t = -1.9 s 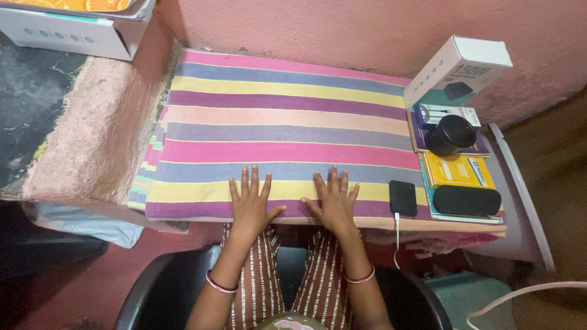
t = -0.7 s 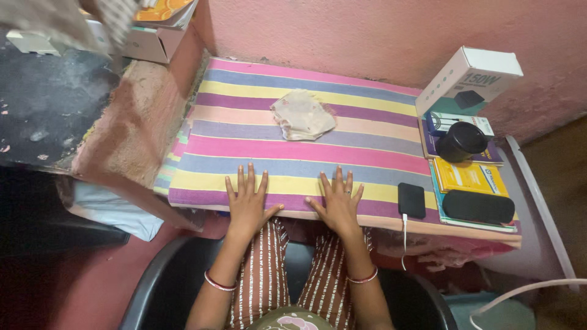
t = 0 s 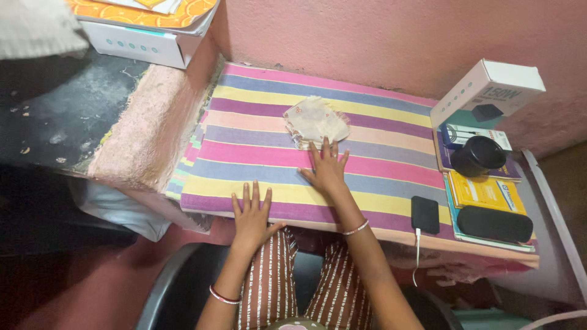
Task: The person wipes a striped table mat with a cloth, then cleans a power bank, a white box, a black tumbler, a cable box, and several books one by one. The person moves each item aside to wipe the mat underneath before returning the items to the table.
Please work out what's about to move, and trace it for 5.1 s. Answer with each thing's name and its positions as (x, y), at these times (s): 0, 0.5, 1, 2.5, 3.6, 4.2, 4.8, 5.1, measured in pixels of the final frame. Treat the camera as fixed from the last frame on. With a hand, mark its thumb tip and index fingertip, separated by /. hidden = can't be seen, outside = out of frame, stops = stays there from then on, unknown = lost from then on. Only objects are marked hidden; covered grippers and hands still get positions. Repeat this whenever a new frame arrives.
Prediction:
off-white cleaning cloth: (316, 122) (317, 130) (320, 145) (239, 59) (368, 93) (346, 97) (363, 100) (340, 103)
left hand: (285, 224)/(268, 187) (287, 221)/(271, 186) (304, 191)/(289, 164) (302, 178)/(297, 149) (309, 158)/(294, 137) (309, 163)/(294, 142) (312, 166)/(298, 145) (312, 168)/(298, 148)
right hand: (298, 170)/(312, 142) (322, 157)/(324, 158) (308, 165)/(318, 146) (238, 70)/(233, 55) (372, 94)/(378, 96) (356, 97)/(359, 98) (365, 107)/(367, 104) (346, 110)/(349, 104)

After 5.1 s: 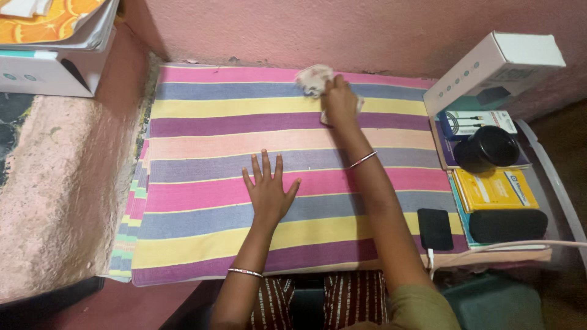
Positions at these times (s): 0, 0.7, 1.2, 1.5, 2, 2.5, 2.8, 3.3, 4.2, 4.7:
off-white cleaning cloth: (321, 87) (398, 104) (401, 102) (402, 102) (400, 97) (400, 96) (402, 97) (410, 127) (269, 214) (369, 212)
left hand: (299, 179)/(278, 155) (300, 182)/(278, 158) (301, 183)/(278, 158) (301, 182)/(279, 158) (301, 179)/(279, 156) (301, 181)/(279, 156) (300, 182)/(278, 157) (303, 179)/(282, 156) (203, 229)/(182, 220) (192, 228)/(177, 222)
right hand: (329, 93)/(331, 85) (392, 112)/(402, 98) (393, 112)/(404, 98) (393, 113)/(404, 98) (391, 109)/(401, 94) (395, 101)/(404, 86) (396, 102)/(405, 86) (402, 142)/(417, 128) (298, 228)/(274, 219) (367, 239)/(368, 221)

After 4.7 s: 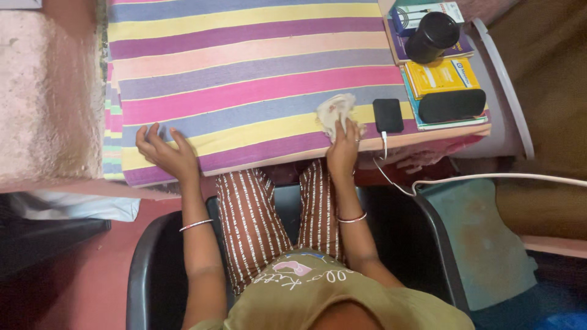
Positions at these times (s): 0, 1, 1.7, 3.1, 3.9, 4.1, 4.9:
off-white cleaning cloth: (337, 114) (337, 97) (263, 95) (189, 26) (91, 45) (94, 24) (241, 22)
left hand: (172, 131)/(156, 125) (169, 125)/(162, 122) (163, 130)/(144, 125) (163, 135)/(165, 139) (165, 128)/(166, 132) (169, 129)/(170, 134) (227, 213)/(227, 214)
right hand: (337, 139)/(337, 121) (339, 120)/(342, 98) (285, 111)/(265, 94) (207, 57)/(197, 31) (124, 66)/(98, 67) (128, 37)/(93, 24) (250, 31)/(241, 12)

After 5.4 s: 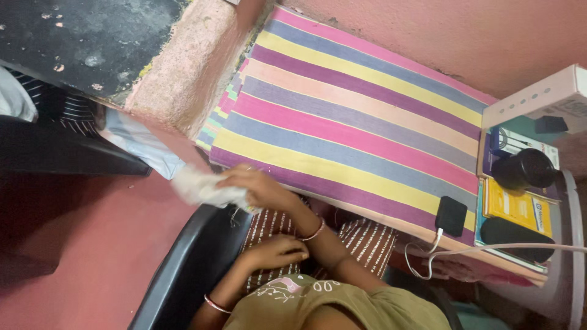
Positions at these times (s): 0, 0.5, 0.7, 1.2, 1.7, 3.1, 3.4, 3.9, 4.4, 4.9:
off-white cleaning cloth: (209, 189) (339, 157) (259, 184) (458, 134) (379, 79) (424, 185) (405, 179) (413, 187) stops
long black rounded case: (517, 240) (517, 240) (517, 240) (517, 240) (517, 240) (517, 240) (517, 240) (517, 240) (528, 225) (527, 227)
left hand: (302, 255)/(303, 250) (330, 228)/(331, 219) (343, 213)/(345, 201) (313, 174)/(313, 158) (314, 174)/(314, 158) (316, 176)/(315, 161) (315, 176)/(313, 161) (314, 177)/(311, 161) (319, 178)/(318, 160) (326, 171)/(322, 160)
right hand: (250, 190)/(230, 178) (331, 183)/(326, 174) (291, 194)/(282, 185) (443, 123)/(437, 121) (401, 88)/(397, 74) (423, 213)/(426, 194) (402, 213)/(403, 191) (450, 206)/(464, 199) (492, 204)/(523, 215) (511, 206)/(547, 229)

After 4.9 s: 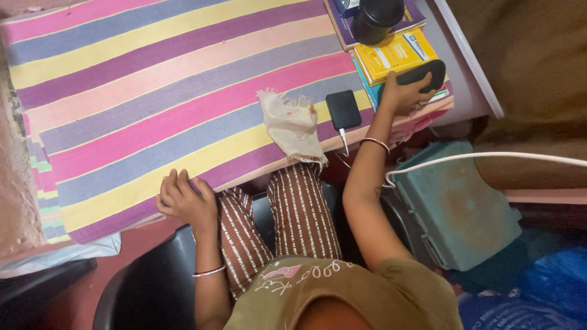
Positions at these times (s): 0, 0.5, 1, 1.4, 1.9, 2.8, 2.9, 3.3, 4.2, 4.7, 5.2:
off-white cleaning cloth: (293, 126) (293, 126) (272, 102) (209, 194) (194, 150) (230, 199) (242, 187) (282, 210) (252, 218) (226, 198) (221, 226)
long black rounded case: (415, 81) (243, 132) (222, 163) (220, 156) (217, 195) (214, 179) (220, 182) (242, 198) (214, 201) (225, 208) (174, 208)
left hand: (197, 179)/(185, 172) (236, 160)/(233, 132) (207, 158)/(236, 142) (210, 171)/(225, 153) (202, 173)/(213, 152) (216, 187)/(215, 154) (223, 193)/(218, 158) (230, 197)/(225, 168) (212, 191)/(220, 164) (235, 199)/(236, 171) (142, 206)/(165, 175)
right hand: (391, 73)/(429, 72) (252, 179)/(262, 135) (277, 133)/(267, 120) (216, 226)/(200, 212) (204, 188)/(191, 157) (227, 229)/(232, 184) (235, 212)/(246, 164) (280, 194)/(269, 182) (256, 234)/(246, 230) (226, 210)/(216, 182) (225, 231)/(213, 222)

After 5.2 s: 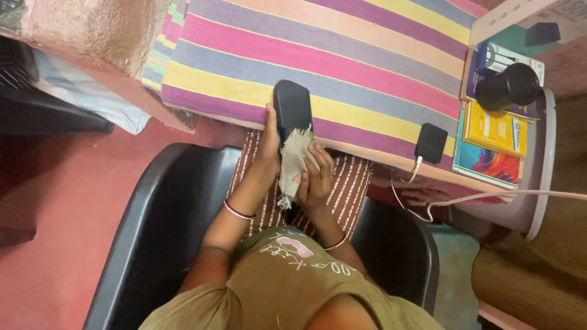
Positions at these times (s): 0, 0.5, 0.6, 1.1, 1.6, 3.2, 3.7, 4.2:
off-white cleaning cloth: (295, 165) (333, 163) (336, 152) (344, 137) (358, 154) (334, 165) (355, 113) (385, 79)
long black rounded case: (293, 121) (256, 84) (256, 64) outside outside hidden outside outside
white and teal 150W charger box: (532, 24) (532, 24) (532, 24) (532, 24) (532, 24) outside (352, 13) (359, 38)
left hand: (265, 104)/(290, 94) (227, 53)/(246, 40) (238, 24)/(242, 7) outside outside outside (323, 48)/outside (346, 85)/(315, 32)
right hand: (306, 169)/(303, 156) (346, 139)/(343, 133) (344, 127)/(340, 122) (340, 133)/(334, 113) (356, 135)/(345, 134) (351, 156)/(343, 154) (378, 98)/(375, 89) (376, 78)/(397, 58)

